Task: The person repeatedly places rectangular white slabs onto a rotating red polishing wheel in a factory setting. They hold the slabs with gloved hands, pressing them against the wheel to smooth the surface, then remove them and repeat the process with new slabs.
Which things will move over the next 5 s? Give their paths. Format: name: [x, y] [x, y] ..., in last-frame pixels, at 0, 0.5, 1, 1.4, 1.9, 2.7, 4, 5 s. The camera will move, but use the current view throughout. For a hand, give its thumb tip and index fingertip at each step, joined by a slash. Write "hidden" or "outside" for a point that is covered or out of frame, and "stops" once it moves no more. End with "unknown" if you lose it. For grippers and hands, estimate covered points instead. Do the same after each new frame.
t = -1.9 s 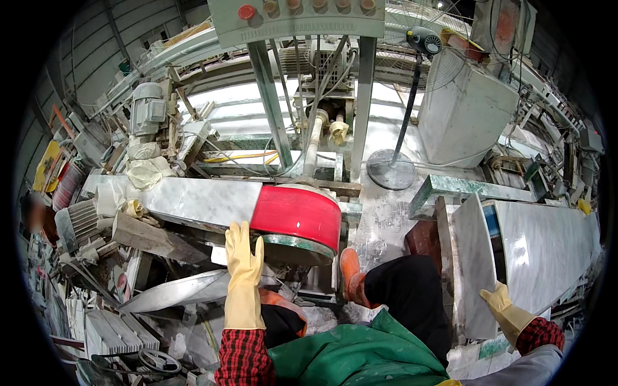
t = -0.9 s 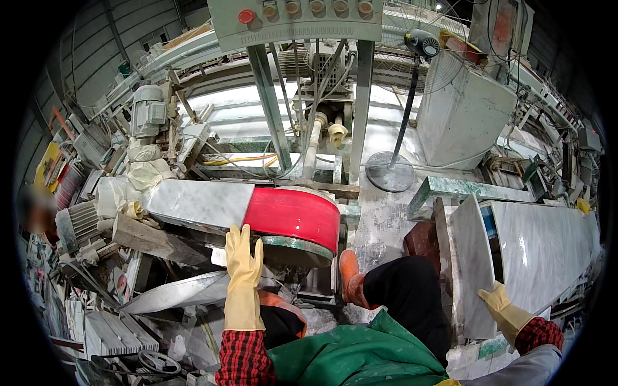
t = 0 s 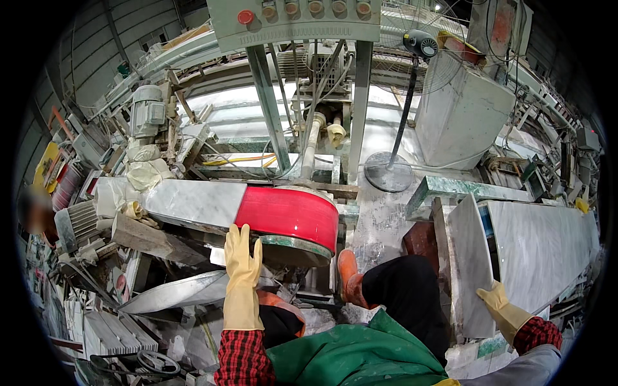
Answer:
white marble slab: [471, 265] [470, 266] [471, 266] [470, 266] [471, 266] [331, 183] [303, 205] [272, 213]
right hand: [479, 291]/[478, 282] [477, 291]/[477, 283] [478, 291]/[479, 284] [478, 291]/[478, 284] [479, 291]/[481, 285] [405, 220]/[404, 209] [372, 201]/[372, 197] [350, 210]/[351, 204]

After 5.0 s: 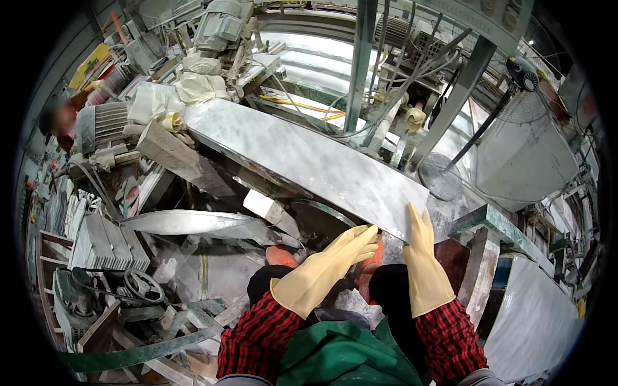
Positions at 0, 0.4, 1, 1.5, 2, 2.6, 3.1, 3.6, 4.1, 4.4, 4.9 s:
white marble slab: [323, 172] [320, 169] [295, 154] stops
white marble slab: [517, 319] [517, 319] [511, 319] [500, 309] [494, 309] [489, 304] [492, 306] [486, 301] [491, 294] stops
left hand: [374, 227]/[371, 231] [378, 220]/[385, 227] [373, 219]/[372, 220] [356, 224]/[357, 221] [361, 225]/[357, 223] [359, 227]/[359, 225] [363, 229]/[363, 229] [369, 228]/[375, 232] [376, 228]/[377, 224] [375, 229]/[377, 224] [378, 227]/[377, 218]
right hand: [411, 205]/[412, 198] [405, 202]/[404, 195] [507, 325]/[526, 322] [506, 314]/[508, 321] [499, 306]/[499, 319] [484, 323]/[491, 318] [485, 325]/[493, 322] [485, 323]/[493, 313] [484, 321]/[495, 308] [482, 322]/[494, 309] [489, 320]/[500, 310]

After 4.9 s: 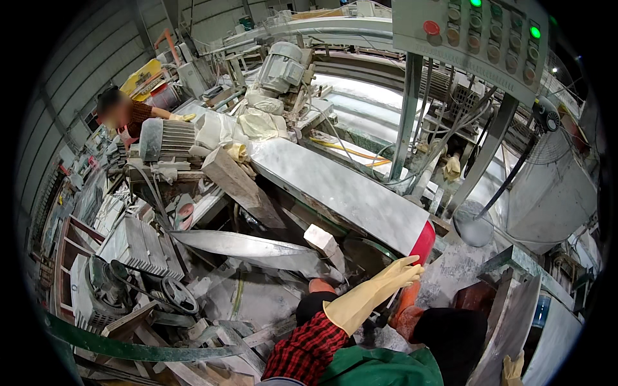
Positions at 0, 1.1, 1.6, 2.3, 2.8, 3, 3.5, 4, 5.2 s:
left hand: [418, 265]/[416, 258] [415, 256]/[410, 249] [408, 253]/[406, 246] [399, 248]/[399, 243] [401, 242]/[398, 238] [397, 240]/[393, 236] [402, 245]/[403, 239] stops

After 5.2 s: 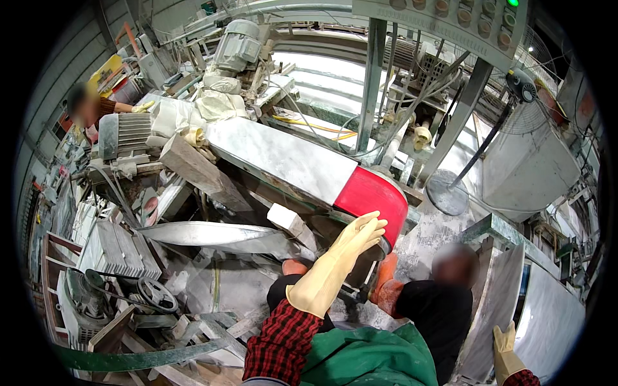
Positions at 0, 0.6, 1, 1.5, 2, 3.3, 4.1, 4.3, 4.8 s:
white marble slab: [496, 302] [497, 304] [499, 303] [499, 303] [498, 303] [372, 181] [385, 199] [386, 199] [373, 197]
left hand: [374, 220]/[379, 215] [374, 219]/[380, 216] [374, 219]/[379, 215] [373, 220]/[378, 216] [372, 220]/[377, 217] [380, 194]/[394, 199] [376, 200]/[375, 207] [379, 201]/[377, 204] [387, 232]/[391, 237]
right hand: [497, 328]/[505, 317] [496, 328]/[504, 319] [496, 327]/[503, 319] [497, 328]/[504, 319] [496, 327]/[504, 319] [439, 197]/[434, 176] [464, 226]/[469, 216] [466, 227]/[471, 216] [452, 228]/[457, 220]

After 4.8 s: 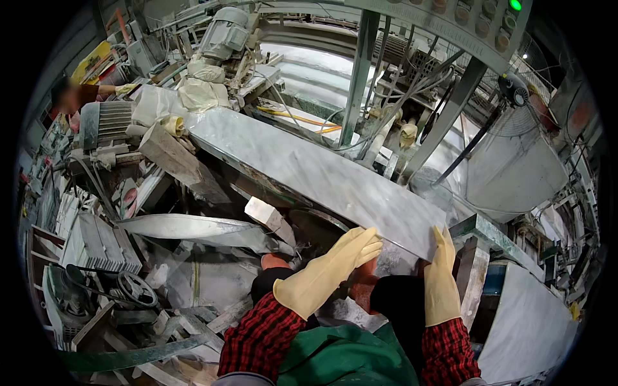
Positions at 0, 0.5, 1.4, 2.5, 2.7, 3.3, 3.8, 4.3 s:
white marble slab: [355, 193] [386, 185] [370, 188] [385, 196] [376, 197] [378, 196] [377, 194] [370, 191]
white marble slab: [513, 322] [513, 322] [513, 322] [513, 322] [513, 322] [503, 319] [501, 317] [495, 315]
left hand: [369, 230]/[372, 235] [400, 238]/[403, 246] [390, 235]/[386, 242] [394, 235]/[398, 242] [396, 235]/[398, 240] [382, 231]/[391, 238] [378, 226]/[383, 232] [375, 225]/[379, 228]
right hand: [436, 227]/[441, 219] [430, 229]/[433, 219] [417, 229]/[424, 210] [454, 236]/[460, 226] [493, 286]/[506, 277] [495, 325]/[515, 320] [498, 314]/[501, 325] [490, 315]/[494, 322]

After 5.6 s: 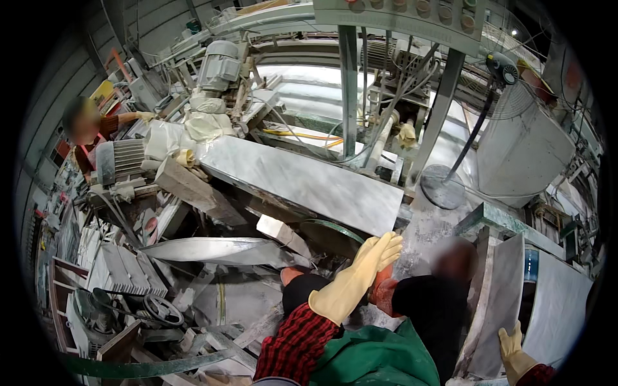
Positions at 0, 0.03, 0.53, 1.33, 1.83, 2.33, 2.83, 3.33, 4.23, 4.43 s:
left hand: [389, 233]/[393, 235] [388, 233]/[393, 235] [384, 232]/[388, 232] [376, 229]/[379, 230] [376, 231]/[383, 230] [371, 227]/[378, 226] [366, 224]/[374, 222] [365, 227]/[372, 223] [351, 248]/[356, 249] [356, 244]/[361, 248]

